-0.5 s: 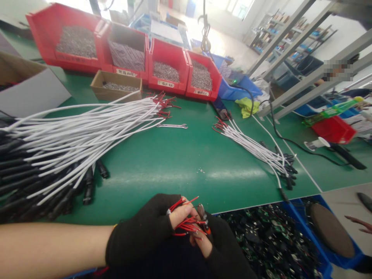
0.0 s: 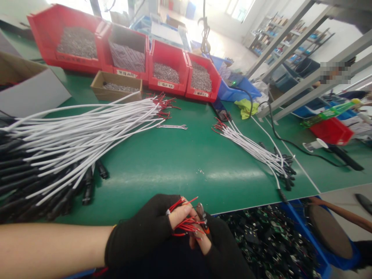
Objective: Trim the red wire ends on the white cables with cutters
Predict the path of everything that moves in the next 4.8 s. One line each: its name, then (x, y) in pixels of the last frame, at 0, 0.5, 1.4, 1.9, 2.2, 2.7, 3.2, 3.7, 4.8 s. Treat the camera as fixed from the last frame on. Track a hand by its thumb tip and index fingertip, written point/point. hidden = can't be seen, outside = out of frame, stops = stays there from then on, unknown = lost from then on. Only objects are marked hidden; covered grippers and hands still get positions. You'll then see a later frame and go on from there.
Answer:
cutters with black and orange handles: (203, 219) (203, 218) (203, 215) (215, 206) (208, 211) (208, 214) (207, 214) (207, 214) (221, 204)
left hand: (197, 206)/(198, 236) (196, 205)/(199, 235) (195, 208)/(197, 233) (195, 204)/(185, 230) (196, 210)/(188, 238) (197, 210)/(192, 238) (196, 210)/(192, 236) (196, 211)/(191, 236) (198, 212)/(188, 236)
right hand: (178, 206)/(168, 221) (185, 210)/(172, 222) (187, 211)/(184, 211) (199, 206)/(199, 219) (193, 215)/(193, 215) (198, 215)/(196, 222) (195, 219)/(187, 222) (196, 218)/(191, 212) (195, 206)/(195, 211)

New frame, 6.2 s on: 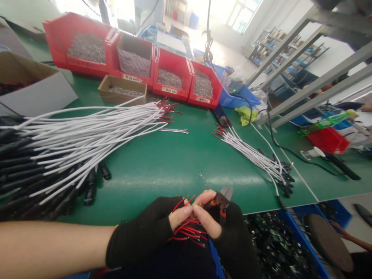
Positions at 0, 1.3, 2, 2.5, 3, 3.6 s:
cutters with black and orange handles: (221, 202) (204, 221) (203, 218) (211, 214) stops
left hand: (196, 206)/(192, 233) (195, 209)/(200, 234) (197, 207)/(201, 236) unknown
right hand: (195, 206)/(194, 212) (196, 230)/(191, 230) (189, 225)/(185, 220) (194, 216)/(185, 208) (190, 214)/(187, 221) (190, 216)/(184, 213)

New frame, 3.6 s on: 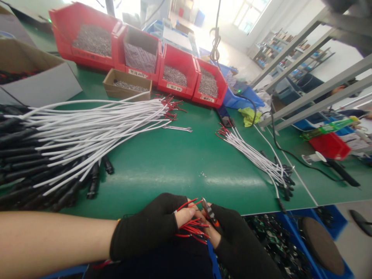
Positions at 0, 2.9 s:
bunch of white cables with red wire ends: (189, 222) (193, 234)
left hand: (200, 211)/(203, 229) (202, 224)/(196, 228)

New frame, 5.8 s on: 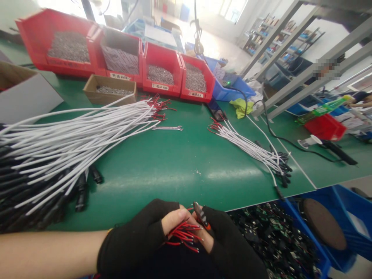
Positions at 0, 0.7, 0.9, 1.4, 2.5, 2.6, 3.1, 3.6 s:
cutters with black and orange handles: (202, 216) (201, 218) (200, 218) (200, 218) (210, 209) (225, 192) (241, 175) (240, 175)
bunch of white cables with red wire ends: (180, 230) (180, 231) (180, 231) (180, 231) (182, 225) (177, 223) (130, 242) hidden
left hand: (189, 209)/(189, 242) (193, 209)/(206, 240) (192, 211)/(204, 243) (193, 210)/(206, 245) (196, 223)/(189, 246) (195, 235)/(186, 240) (152, 231)/(145, 245) unknown
right hand: (191, 222)/(184, 213) (192, 226)/(186, 212) (191, 224)/(185, 211) (193, 225)/(187, 212) (191, 224)/(187, 200) (201, 203)/(197, 192) (234, 172)/(229, 177) (228, 174)/(222, 178)

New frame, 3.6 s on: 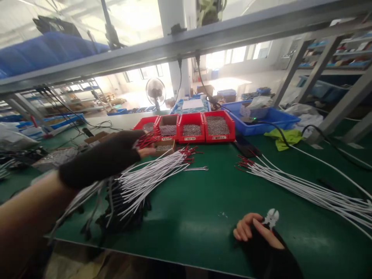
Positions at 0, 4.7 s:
cutters with black and orange handles: (270, 222) (264, 217)
small bunch of white cables with red wire ends: (314, 192) (216, 233)
right hand: (251, 218)/(247, 223) (196, 254)/(196, 253)

